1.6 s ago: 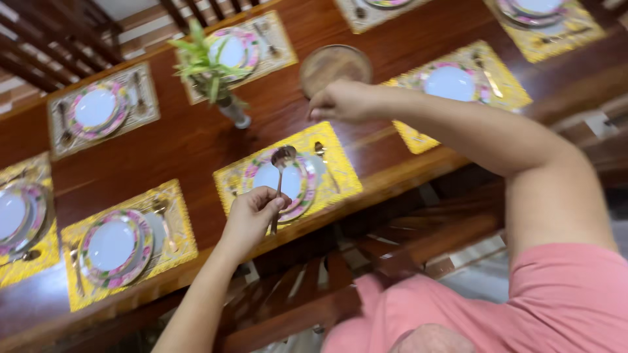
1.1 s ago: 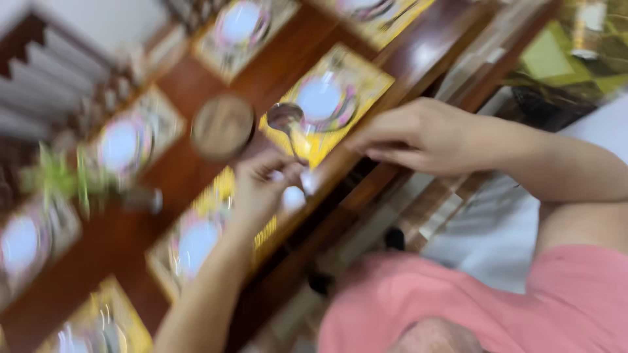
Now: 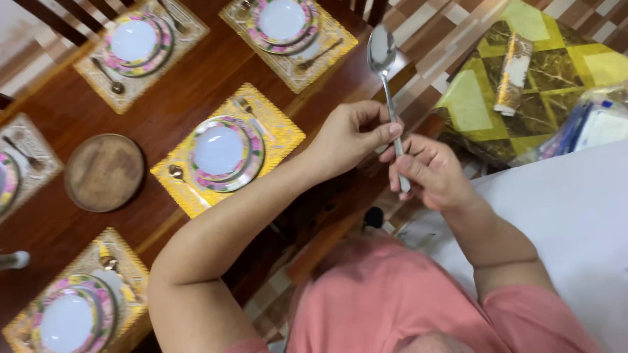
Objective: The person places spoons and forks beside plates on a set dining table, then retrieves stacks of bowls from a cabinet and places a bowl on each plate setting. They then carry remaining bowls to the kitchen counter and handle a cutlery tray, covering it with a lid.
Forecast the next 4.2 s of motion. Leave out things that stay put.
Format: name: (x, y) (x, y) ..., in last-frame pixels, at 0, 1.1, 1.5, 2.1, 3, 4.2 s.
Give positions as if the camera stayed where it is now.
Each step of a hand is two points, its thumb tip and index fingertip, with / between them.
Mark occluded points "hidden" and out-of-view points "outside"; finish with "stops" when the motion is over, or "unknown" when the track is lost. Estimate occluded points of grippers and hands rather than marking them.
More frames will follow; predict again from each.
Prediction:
large silver serving spoon: (389, 101) outside outside outside outside outside
left hand: (397, 130)/(394, 134) outside outside outside outside outside
right hand: (403, 159)/(390, 160) outside/(541, 5) outside (583, 0)/(573, 2) outside outside

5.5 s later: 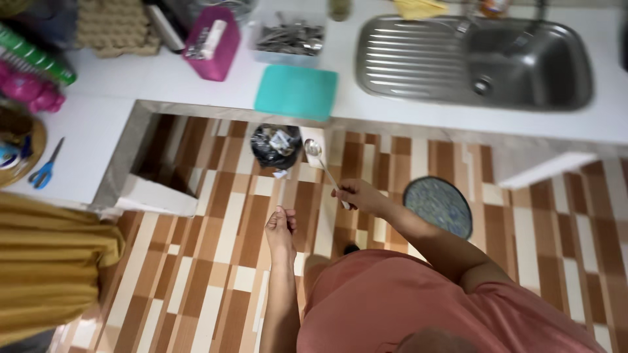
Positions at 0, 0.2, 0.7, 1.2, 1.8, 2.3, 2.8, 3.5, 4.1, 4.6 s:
large silver serving spoon: (327, 172) (300, 144) (283, 67) hidden hidden hidden hidden hidden hidden hidden
teal plastic lid: (296, 93) (296, 93) (296, 93) (296, 93) (290, 106) (292, 25) (294, 39) (267, 36) (267, 36) hidden
left hand: (280, 206)/(292, 214) (254, 187)/(264, 191) (255, 143)/(253, 138) (261, 125)/(260, 120) (252, 123)/(251, 119) (243, 34)/(248, 29) (265, 51)/(256, 42) (237, 81)/(236, 82) (143, 225)/(161, 229) (90, 287)/(108, 290)
right hand: (337, 193)/(336, 199) (312, 163)/(311, 168) (270, 75)/(273, 79) (317, 95)/(319, 87) (329, 110)/(331, 108) (339, 28)/(330, 16) (322, 52)/(323, 39) (272, 54)/(265, 44) (138, 203)/(134, 206) (73, 265)/(70, 274)

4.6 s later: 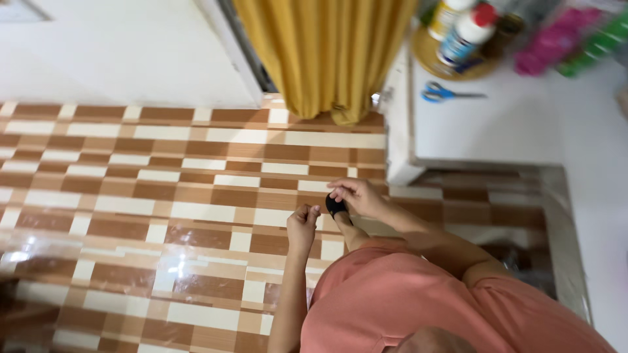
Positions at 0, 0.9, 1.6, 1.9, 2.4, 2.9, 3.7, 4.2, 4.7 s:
yellow curtain: (319, 54) (319, 54) outside outside outside outside outside outside outside
left hand: (317, 205)/(315, 218) (208, 75)/(220, 80) outside outside outside outside outside outside outside
right hand: (337, 189)/(329, 185) (207, 52)/(200, 53) outside outside outside outside outside outside outside

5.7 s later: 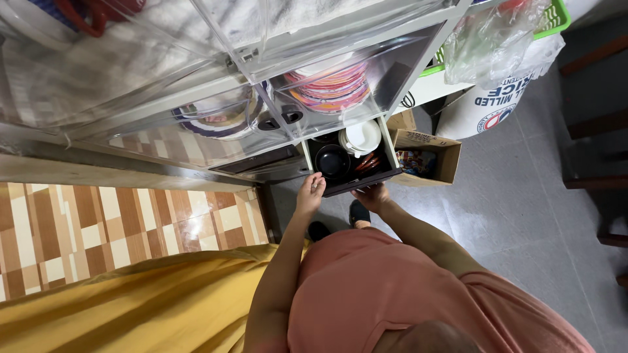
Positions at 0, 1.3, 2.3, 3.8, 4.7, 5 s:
dark-front drawer with black bowl and utensils: (351, 159) (356, 151) (344, 141) stops
dark-front drawer with cups: (257, 160) (262, 162) (274, 189) stops
tall stack of small floral bowls: hidden hidden (298, 193) (302, 195) (245, 222) (234, 234)
left hand: (326, 174)/(323, 166) (239, 164)/(257, 149) (255, 213)/(275, 197) (250, 215)/(242, 208) (229, 229)/(240, 201) (215, 244)/(230, 213)
right hand: (365, 165)/(356, 163) (379, 151)/(358, 152) (334, 132)/(321, 136) (298, 181)/(282, 201) (261, 162)/(268, 162) (256, 179)/(264, 168)

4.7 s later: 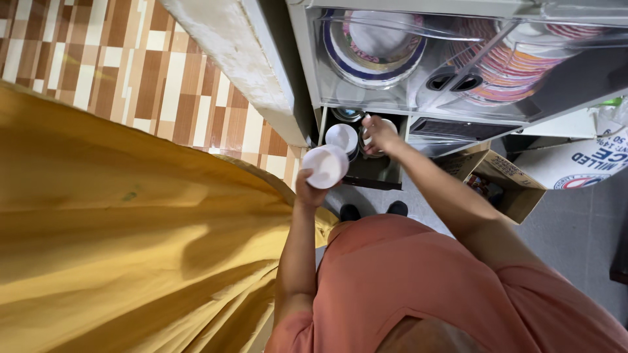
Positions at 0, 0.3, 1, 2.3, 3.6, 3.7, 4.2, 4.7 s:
tall stack of small floral bowls: (325, 166) (309, 173) (310, 171) (264, 118) (73, 140) (76, 127) (60, 42) outside
short stack of small floral bowls: (341, 138) (341, 139) (367, 152) (339, 159) (72, 82) (59, 67) (19, 0) outside
left hand: (310, 165)/(324, 144) (291, 173)/(310, 152) (292, 176)/(309, 151) (249, 123)/(260, 104) (58, 148)/(64, 140) (63, 133)/(65, 127) (28, 31)/(47, 33) outside
right hand: (360, 116)/(360, 120) (343, 131)/(351, 124) (363, 144)/(354, 144) (335, 155)/(311, 149) (89, 83)/(89, 80) (78, 67)/(76, 65) outside outside

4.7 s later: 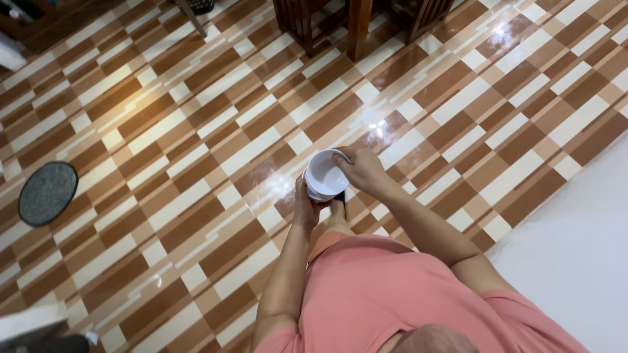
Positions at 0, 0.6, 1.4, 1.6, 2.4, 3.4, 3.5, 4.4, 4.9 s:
tall stack of small floral bowls: (318, 190) (355, 57) outside outside outside outside outside outside outside
short stack of small floral bowls: (329, 172) (388, 11) outside outside outside outside stops
left hand: (303, 176)/(313, 169) (336, 45)/(354, 53) outside outside outside outside outside outside outside
right hand: (334, 157)/(332, 152) (401, 8)/(393, 10) outside outside outside outside outside outside outside

